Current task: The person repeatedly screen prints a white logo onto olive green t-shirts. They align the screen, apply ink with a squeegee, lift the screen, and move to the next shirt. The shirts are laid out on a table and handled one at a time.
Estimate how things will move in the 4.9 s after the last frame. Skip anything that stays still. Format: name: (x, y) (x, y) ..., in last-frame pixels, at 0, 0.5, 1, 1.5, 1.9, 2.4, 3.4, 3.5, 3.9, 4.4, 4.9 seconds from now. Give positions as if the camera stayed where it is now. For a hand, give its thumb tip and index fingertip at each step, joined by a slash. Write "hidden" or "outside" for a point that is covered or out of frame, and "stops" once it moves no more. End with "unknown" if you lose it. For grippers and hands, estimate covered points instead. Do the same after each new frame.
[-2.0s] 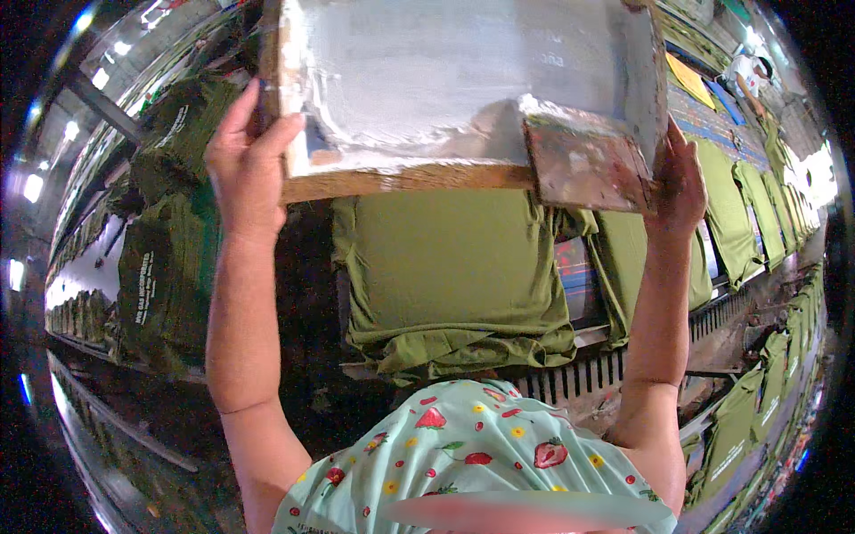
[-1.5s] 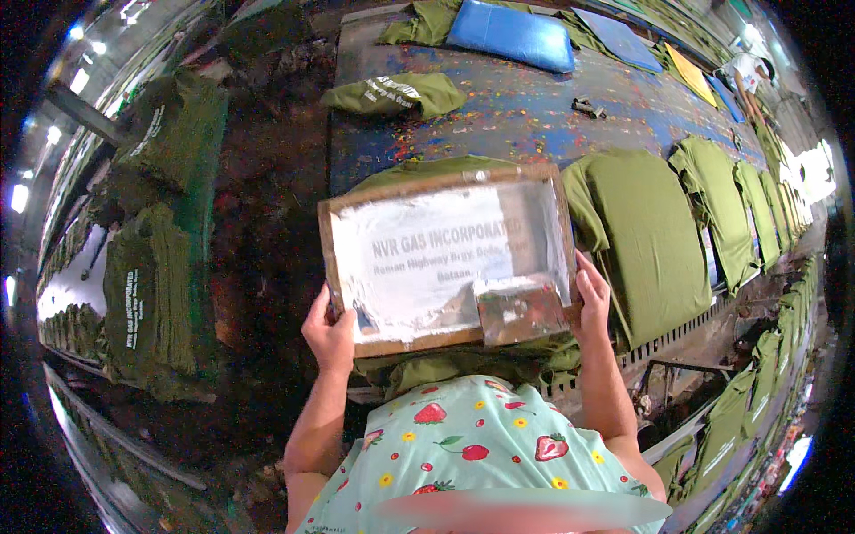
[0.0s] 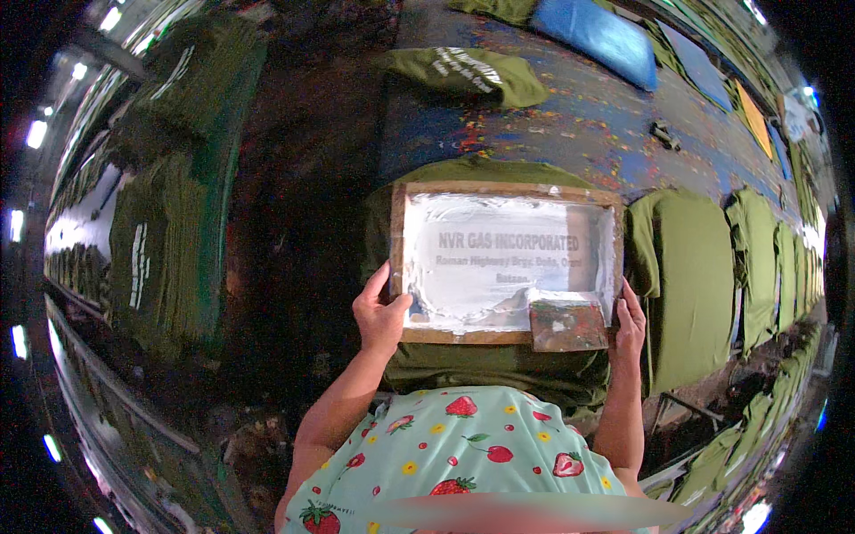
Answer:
paint-stained squeegee: (568, 323) (567, 324) (558, 326) (562, 325) (561, 327) (562, 328) (558, 308) (552, 305) (466, 224) (462, 271) (524, 228)
left hand: (406, 294)/(390, 261) (406, 293)/(386, 262) (395, 296)/(381, 261) (399, 296)/(382, 262) (398, 292)/(383, 259) (399, 295)/(386, 259) (405, 291)/(390, 256) (407, 288)/(391, 254) (406, 274)/(394, 253) stops
right hand: (620, 300)/(619, 280) (619, 301)/(618, 281) (610, 301)/(612, 280) (614, 301)/(616, 280) (612, 302)/(613, 281) (613, 303)/(615, 281) (581, 324)/(567, 306) (575, 314)/(561, 299) (490, 229)/(472, 218) (486, 286)/(461, 269) (550, 236)/(528, 222)

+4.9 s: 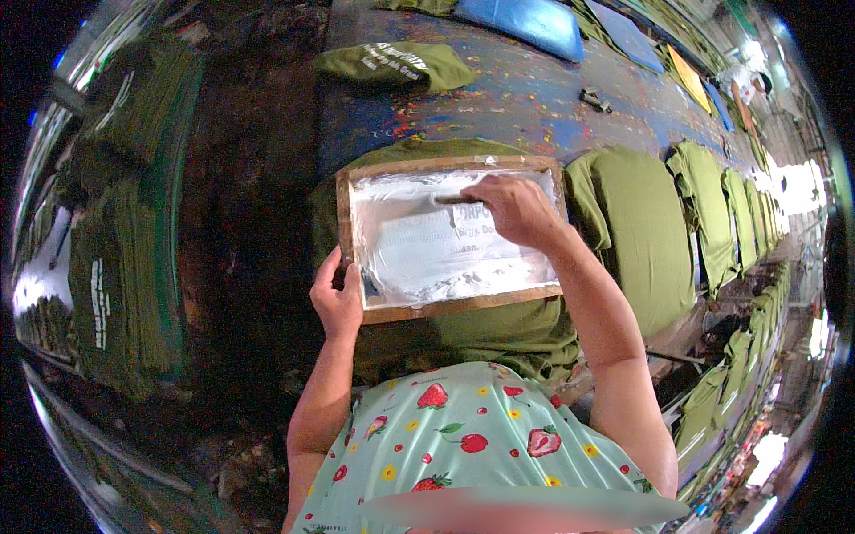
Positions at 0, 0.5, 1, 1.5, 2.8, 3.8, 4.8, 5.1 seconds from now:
wooden screen printing frame: (452, 238) (450, 239) (448, 240) (450, 237) (452, 232) (449, 241) (440, 224) (431, 214)
paint-stained squeegee: (465, 199) (492, 279) (502, 219) (516, 222) (423, 241) (496, 233) (522, 279) (529, 279)
left hand: (353, 267)/(337, 248) (347, 270)/(333, 250) (339, 276)/(326, 256) (343, 270)/(330, 251) (355, 268)/(345, 249) (336, 276)/(327, 255) (331, 254)/(321, 233) (326, 244)/(313, 222)
right hand: (491, 202)/(468, 192) (518, 288)/(494, 274) (532, 224)/(509, 212) (535, 241)/(528, 223) (447, 238)/(430, 237) (517, 228)/(506, 234) (549, 330)/(558, 301) (605, 379)/(621, 364)

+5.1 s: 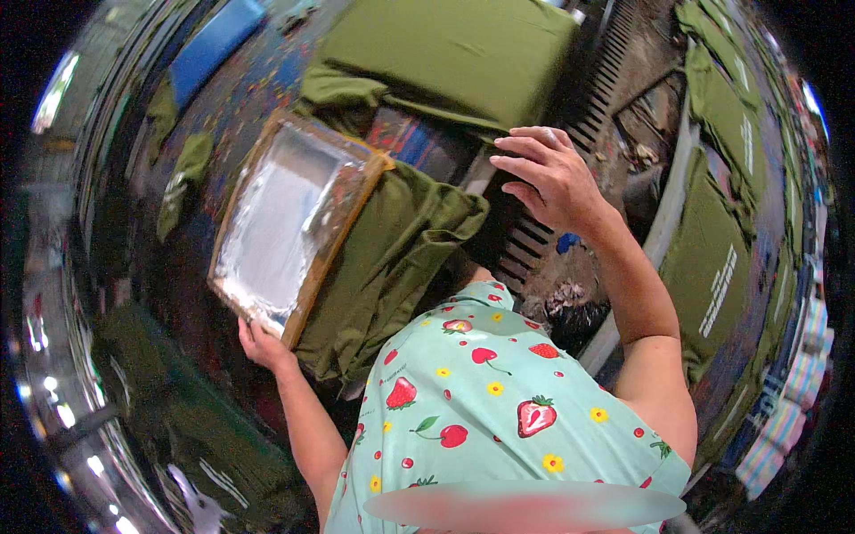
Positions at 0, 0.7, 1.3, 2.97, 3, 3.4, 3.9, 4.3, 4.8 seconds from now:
wooden screen printing frame: (294, 224) (263, 223) (297, 218) (293, 231) (293, 230) (304, 228) (299, 229) (277, 222) (310, 177)
paint-stained squeegee: (334, 203) (334, 203) (334, 203) (346, 207) (345, 207) (353, 206) (349, 209) (348, 209) (397, 171)
left hand: (253, 319)/(242, 314) (235, 315)/(229, 313) (257, 308)/(255, 306) (278, 317)/(265, 318) (278, 317)/(264, 318) (280, 319)/(267, 323) (278, 322)/(261, 327) (267, 324)/(252, 327) (276, 313)/(259, 316)
right hand: (509, 189)/(497, 161) (609, 233)/(614, 213) (574, 218)/(569, 196) (224, 211)/(249, 201) (226, 211)/(251, 200) (224, 213)/(253, 194) (202, 141)/(196, 138) (344, 126)/(340, 134) (406, 76)/(384, 75)

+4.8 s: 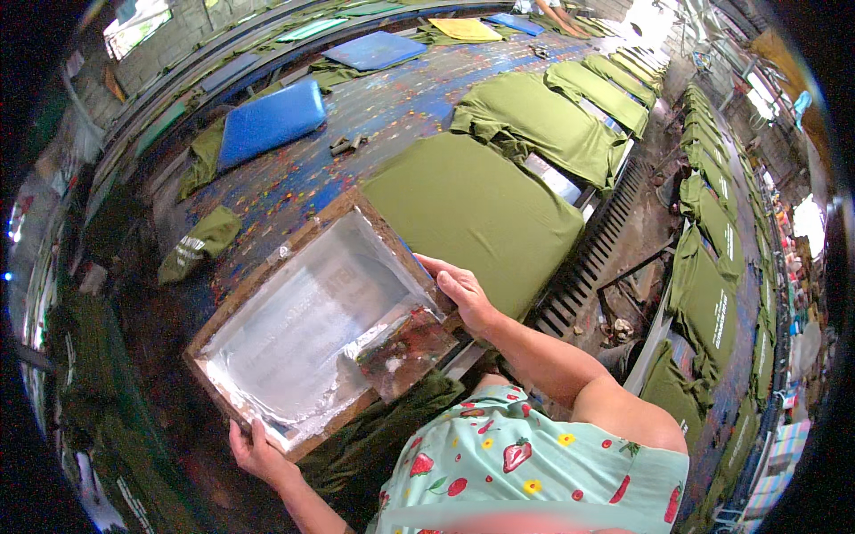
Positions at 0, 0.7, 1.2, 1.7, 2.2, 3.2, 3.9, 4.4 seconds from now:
wooden screen printing frame: (325, 327) (514, 238) (556, 227) (446, 202) (301, 375) (492, 225) (459, 201) (463, 206)
paint-stained squeegee: (403, 354) (588, 248) (623, 249) (520, 185) (329, 285) (566, 221) (526, 198) (529, 200)
left hand: (253, 422)/(235, 415) (460, 307)/(426, 297) (500, 271)/(478, 261) (444, 308)/(405, 320) (447, 485)/(418, 505) (451, 292)/(417, 287) (413, 275)/(384, 267) (420, 285)/(390, 280)
right hand: (437, 275)/(416, 257) (604, 201)/(583, 202) (653, 213)/(633, 206) (565, 128)/(554, 123) (481, 134)/(479, 120) (580, 176)/(561, 178) (535, 165)/(522, 163) (536, 172)/(522, 167)

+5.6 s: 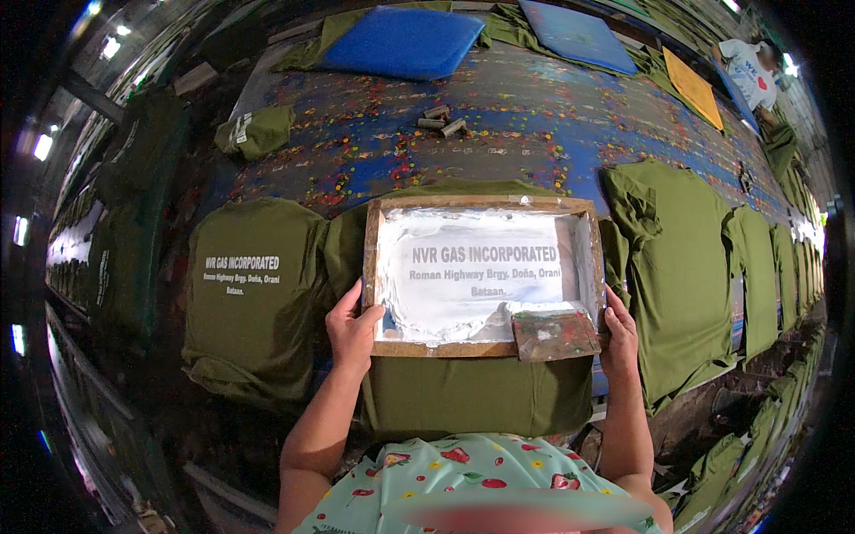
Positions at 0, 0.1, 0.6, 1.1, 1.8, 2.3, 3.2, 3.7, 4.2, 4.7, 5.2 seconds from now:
paint-stained squeegee: (554, 334) (554, 334) (547, 333) (552, 332) (551, 330) (550, 328) (547, 329) (550, 327) (533, 305) (439, 221) (440, 292)
left hand: (380, 306)/(367, 277) (379, 308)/(365, 278) (371, 305)/(361, 275) (379, 304)/(366, 274) (376, 302)/(363, 273) (375, 300)/(361, 271) (371, 298)/(360, 268) (375, 293)/(363, 269) (373, 284)/(363, 265) (380, 282)/(370, 263) (380, 282)/(371, 264)
right hand: (606, 310)/(603, 287) (606, 310)/(602, 286) (600, 310)/(596, 287) (602, 310)/(599, 285) (604, 307)/(600, 284) (602, 306)/(599, 282) (599, 305)/(595, 282) (582, 343)/(577, 316) (564, 310)/(549, 301) (468, 229)/(450, 217) (470, 303)/(443, 289)

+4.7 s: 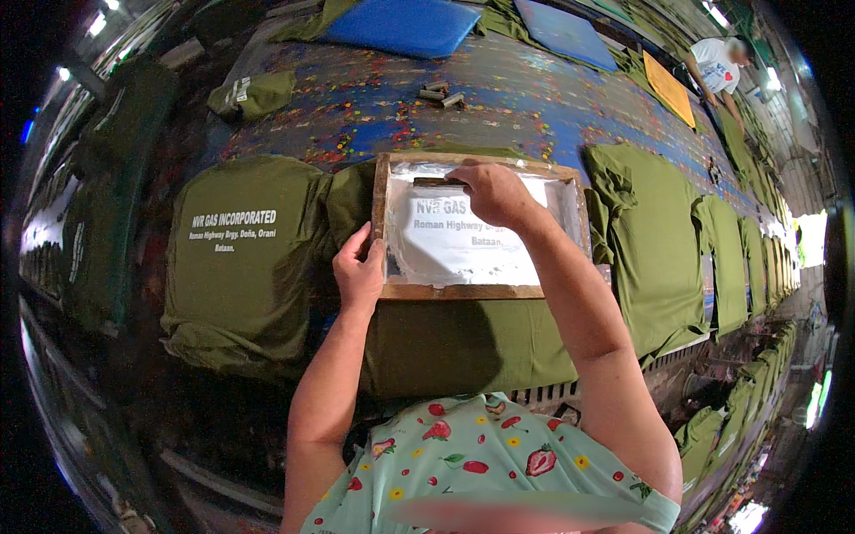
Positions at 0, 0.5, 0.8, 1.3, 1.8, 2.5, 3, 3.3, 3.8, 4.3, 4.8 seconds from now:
paint-stained squeegee: (442, 182) (443, 247) (479, 236) (494, 263) (527, 194) (488, 225) (429, 205) (471, 224) (547, 240) (534, 275) (535, 280)
left hand: (380, 240)/(369, 222) (379, 241)/(370, 224) (378, 241)/(368, 224) (370, 245)/(362, 227) (363, 247)/(355, 231) (371, 246)/(361, 228) (376, 244)/(367, 226) (369, 247)/(360, 229) (359, 248)/(351, 232) (366, 243)/(360, 226) (371, 238)/(363, 222)
right hand: (470, 189)/(452, 179) (472, 258)/(446, 244) (509, 238)/(488, 231) (523, 276)/(499, 260) (552, 199)/(538, 190) (520, 222)/(499, 218) (462, 189)/(438, 191) (496, 203)/(473, 210) (575, 239)/(552, 238) (566, 287)/(545, 273) (546, 306)/(540, 283)

